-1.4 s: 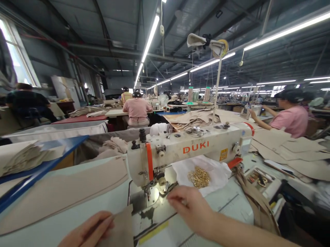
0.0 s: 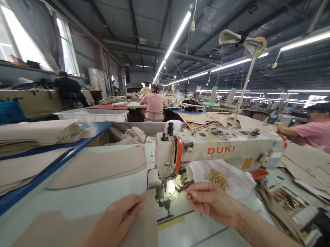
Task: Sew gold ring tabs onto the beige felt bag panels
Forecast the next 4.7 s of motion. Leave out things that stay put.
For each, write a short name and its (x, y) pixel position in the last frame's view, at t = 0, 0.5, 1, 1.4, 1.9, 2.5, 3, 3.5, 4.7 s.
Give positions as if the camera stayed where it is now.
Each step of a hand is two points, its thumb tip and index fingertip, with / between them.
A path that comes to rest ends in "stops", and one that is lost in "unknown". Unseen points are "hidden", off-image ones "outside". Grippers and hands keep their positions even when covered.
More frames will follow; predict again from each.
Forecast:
small beige fabric strip: hidden (149, 212) (144, 201) (144, 200) (149, 207) (144, 208) (144, 216) (147, 213) (148, 212)
gold metal ring: (190, 194) (156, 203) (150, 198) (149, 197) (152, 205) (147, 207) (146, 211) (147, 209) (146, 212)
left hand: (141, 205)/(145, 206) (144, 212)/(143, 224) (142, 201)/(139, 216) (142, 202)/(141, 217) (145, 211)/(146, 221) (145, 198)/(143, 209) (148, 215)/(144, 216) (143, 216)/(144, 215) (143, 214)/(142, 214)
right hand: (192, 194)/(188, 192) (155, 202)/(153, 201) (152, 198)/(148, 197) (148, 201)/(146, 200) (150, 212)/(150, 209) (146, 208)/(151, 208) (145, 213)/(149, 212) (154, 215)/(152, 218) (149, 213)/(150, 218)

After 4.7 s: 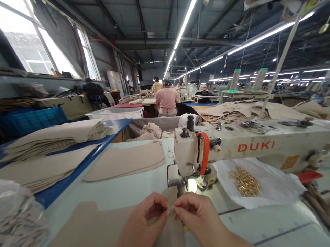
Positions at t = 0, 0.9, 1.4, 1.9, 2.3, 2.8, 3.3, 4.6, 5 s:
beige felt panel: (111, 228) (117, 235) outside outside outside (117, 240) (117, 242) outside outside
small beige fabric strip: (172, 210) (182, 207) (180, 196) stops
gold metal ring: (170, 210) (178, 206) hidden hidden hidden hidden hidden hidden hidden
left hand: (167, 211)/(166, 212) (170, 209)/(174, 199) (177, 205)/(181, 209) (178, 204)/(181, 211) (178, 203)/(182, 209) (178, 203)/(181, 211) (183, 205)/(182, 210) (179, 208)/(185, 212) (180, 206)/(185, 210)
right hand: (173, 211)/(174, 216) (181, 206)/(186, 209) (179, 204)/(184, 206) (189, 205)/(191, 213) outside/(194, 245) (183, 239)/(187, 238) (184, 240)/(188, 240) (185, 224)/(181, 220) (186, 225)/(185, 222)

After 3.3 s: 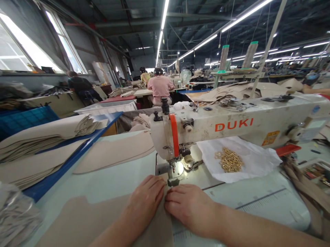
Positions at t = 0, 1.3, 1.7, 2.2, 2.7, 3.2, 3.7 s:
beige felt panel: (106, 224) (95, 241) (97, 237) (119, 207) (122, 200) (117, 205) (117, 210)
small beige fabric strip: (164, 178) (164, 181) (165, 180) (172, 169) (172, 167) (172, 168) (172, 170)
left hand: (165, 187)/(167, 191) (163, 189)/(169, 193) (164, 188)/(169, 191) (172, 174)/(176, 178) (172, 170)/(176, 174) (171, 170)/(175, 174) (168, 175)/(175, 172)
right hand: (167, 215)/(171, 215) (170, 203)/(166, 200) (171, 203)/(170, 201) (177, 189)/(176, 186) (178, 185)/(175, 182) (177, 185)/(175, 182) (177, 191)/(175, 187)

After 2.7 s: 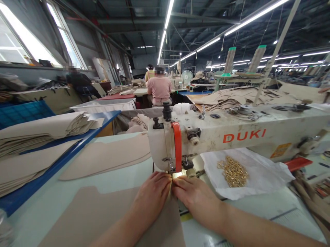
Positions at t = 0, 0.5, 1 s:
beige felt panel: (112, 218) (106, 224) (106, 230)
left hand: (171, 181)/(175, 185) (170, 181)/(174, 185) (167, 187)/(175, 184)
right hand: (177, 198)/(173, 195) (176, 197)/(173, 195) (176, 205)/(173, 201)

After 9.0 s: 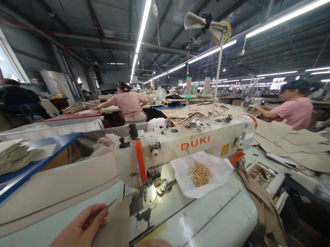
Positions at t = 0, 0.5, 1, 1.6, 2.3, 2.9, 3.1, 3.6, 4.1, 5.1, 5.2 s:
small beige fabric strip: hidden (106, 202) (108, 201) (108, 212) (128, 224) (130, 230) (127, 230) (122, 231) (126, 241) (129, 234) (127, 234)
gold metal ring: hidden hidden hidden hidden (134, 219) (133, 224) (127, 229) (127, 228) (126, 234) stops

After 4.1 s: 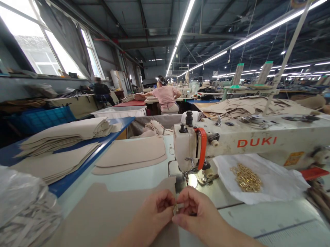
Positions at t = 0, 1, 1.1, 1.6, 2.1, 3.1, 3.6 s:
beige felt panel: (116, 217) (116, 217) (116, 217) (116, 217) (113, 221) (114, 241) (118, 237)
small beige fabric strip: (176, 208) (178, 203) (177, 203) (177, 203) (180, 201) (176, 189) (177, 187)
left hand: (171, 212)/(173, 212) (178, 207)/(172, 205) (177, 206)/(172, 208) (173, 207)/(171, 211) (160, 196)/(163, 185) (172, 196)/(177, 203) (172, 196)/(176, 203)
right hand: (173, 222)/(179, 208) (184, 210)/(185, 213) (182, 209)/(183, 211) (182, 205)/(179, 209) (185, 204)/(185, 207) unknown

